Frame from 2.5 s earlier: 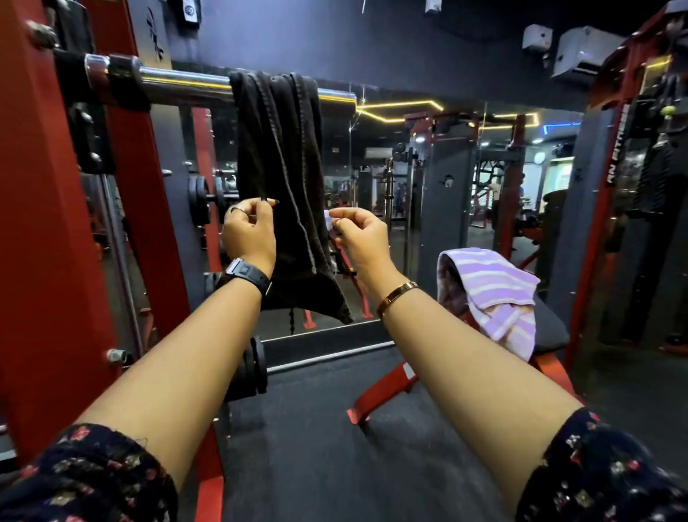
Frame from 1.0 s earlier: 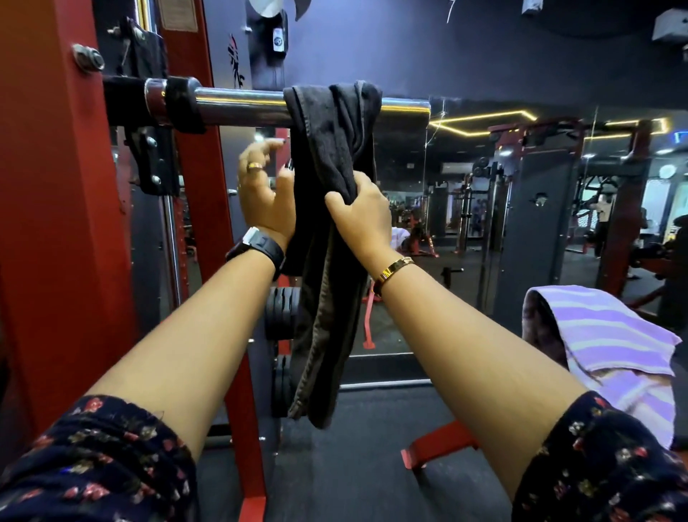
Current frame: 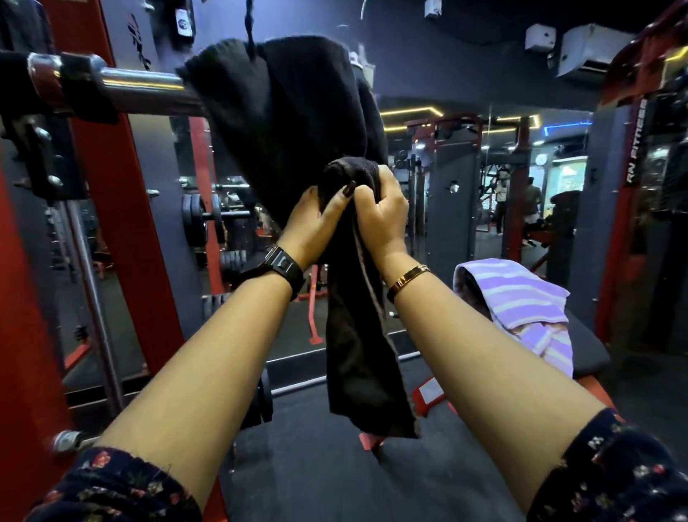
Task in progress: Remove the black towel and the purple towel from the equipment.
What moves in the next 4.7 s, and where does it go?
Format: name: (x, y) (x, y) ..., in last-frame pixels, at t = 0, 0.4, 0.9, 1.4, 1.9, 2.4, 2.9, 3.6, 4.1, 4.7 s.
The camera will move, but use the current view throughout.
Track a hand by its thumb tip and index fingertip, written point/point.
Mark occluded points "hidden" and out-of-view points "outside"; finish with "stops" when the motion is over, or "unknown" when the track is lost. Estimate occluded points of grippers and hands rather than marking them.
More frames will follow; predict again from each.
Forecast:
black towel: (339, 215) (394, 318) (454, 328) (507, 312) (487, 299) (487, 298) (478, 295) (470, 271) (466, 275) (449, 297)
purple towel with wide white stripes: (519, 307) (519, 307) (519, 307) (519, 307) (519, 307) (526, 318) (518, 306) (501, 289) (495, 280) (469, 296)
left hand: (352, 186)/(354, 190) (396, 228)/(395, 220) (464, 261)/(450, 244) (505, 260)/(487, 253) (491, 262)/(479, 257) (488, 259)/(479, 258) (472, 261)/(469, 259) (454, 243)/(467, 240) (460, 244)/(459, 245) (438, 258)/(441, 262)
right hand: (362, 187)/(357, 187) (392, 215)/(386, 214) (452, 231)/(436, 241) (506, 245)/(502, 247) (502, 255)/(501, 254) (493, 268)/(504, 262) (494, 259)/(491, 265) (485, 250)/(482, 251) (474, 233)/(481, 225) (456, 264)/(436, 253)

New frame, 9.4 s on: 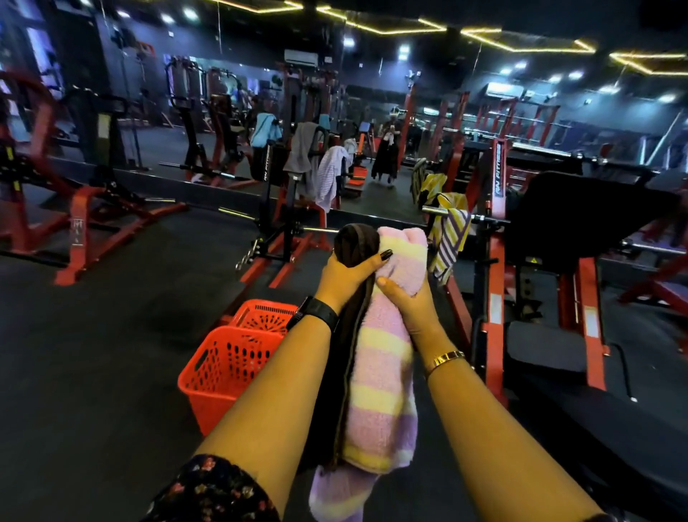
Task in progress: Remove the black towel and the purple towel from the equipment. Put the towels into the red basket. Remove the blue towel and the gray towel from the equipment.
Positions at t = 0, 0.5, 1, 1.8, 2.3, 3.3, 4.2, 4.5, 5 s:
black towel: (339, 350) (358, 262) (305, 224) (262, 224) (241, 258) (230, 337) hidden hidden hidden
purple towel with wide white stripes: (382, 361) (391, 254) (334, 204) (311, 175) (264, 215) (241, 327) (277, 292) (277, 292) hidden
left hand: (389, 254)/(374, 242) (372, 203)/(360, 200) (312, 172)/(292, 176) (251, 179)/(226, 189) (219, 224)/(200, 238) (221, 325)/(207, 346) (236, 175)/(222, 181) (264, 159)/(252, 163) (319, 162)/(311, 165)
right hand: (377, 277)/(390, 253) (373, 218)/(372, 201) (308, 192)/(307, 177) (258, 194)/(238, 185) (228, 236)/(207, 226) (234, 329)/(223, 328) (258, 184)/(249, 178) (280, 168)/(272, 166) (343, 172)/(340, 168)

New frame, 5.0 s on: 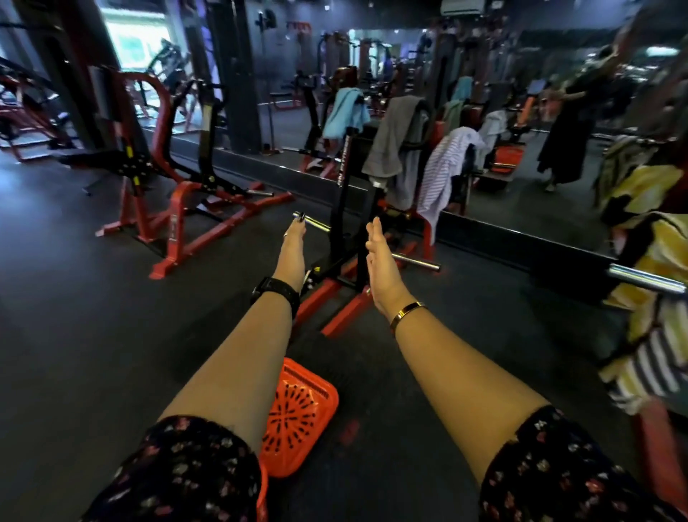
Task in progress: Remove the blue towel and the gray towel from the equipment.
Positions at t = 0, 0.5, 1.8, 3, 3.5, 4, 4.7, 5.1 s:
light blue towel: (346, 113) (346, 113) (346, 113) (352, 103) (342, 106) (354, 111) (388, 128) (385, 129)
left hand: (304, 217)/(303, 217) (397, 168)/(394, 172) (366, 105)/(362, 111) (351, 106)/(348, 109) (337, 93)/(335, 93) (351, 85)/(353, 85) (395, 103)/(392, 106) (390, 106)/(384, 108)
right hand: (375, 238)/(378, 221) (460, 188)/(452, 186) (384, 111)/(378, 111) (354, 105)/(353, 98) (346, 94)/(344, 93) (358, 87)/(356, 89) (400, 105)/(400, 109) (400, 106)/(414, 110)

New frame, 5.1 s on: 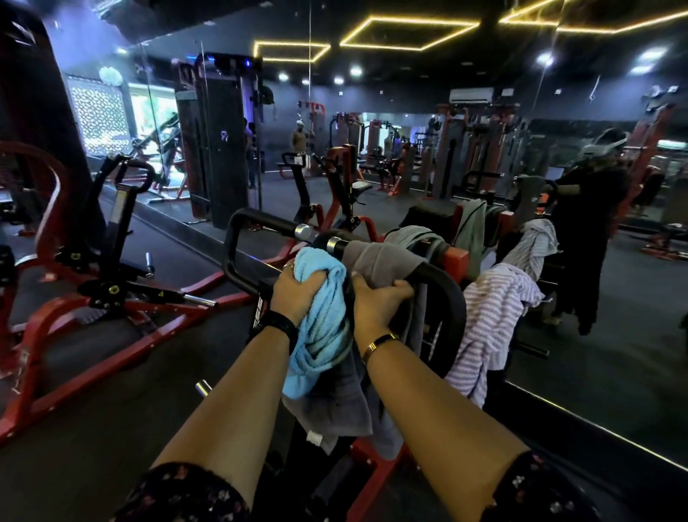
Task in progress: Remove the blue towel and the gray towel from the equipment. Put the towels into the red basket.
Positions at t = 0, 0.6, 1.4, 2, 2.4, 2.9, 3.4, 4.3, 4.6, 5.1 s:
light blue towel: (318, 317) (289, 296) (195, 283) outside hidden hidden hidden hidden hidden hidden
dark gray towel: (371, 328) (344, 352) (252, 355) outside hidden hidden hidden hidden hidden hidden
left hand: (325, 273)/(316, 268) (295, 253)/(285, 238) (211, 255)/(220, 247) outside unknown
right hand: (354, 271)/(393, 279) (327, 238)/(338, 234) (219, 280)/(241, 244) outside unknown

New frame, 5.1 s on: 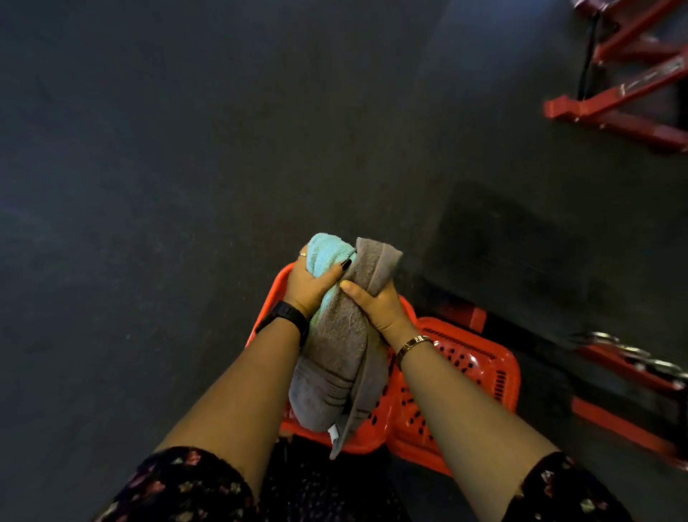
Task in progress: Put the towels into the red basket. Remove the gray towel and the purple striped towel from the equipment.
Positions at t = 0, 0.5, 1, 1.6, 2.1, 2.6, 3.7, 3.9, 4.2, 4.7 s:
light blue towel: (327, 264) (320, 324) (327, 366) outside hidden hidden hidden hidden hidden hidden
dark gray towel: (344, 344) (333, 377) (338, 361) (338, 361) hidden hidden hidden hidden hidden hidden
left hand: (347, 271)/(326, 252) (334, 312)/(317, 300) (339, 269)/(334, 266) unknown
right hand: (334, 288)/(350, 270) (321, 327)/(345, 318) (377, 293)/(378, 276) outside unknown

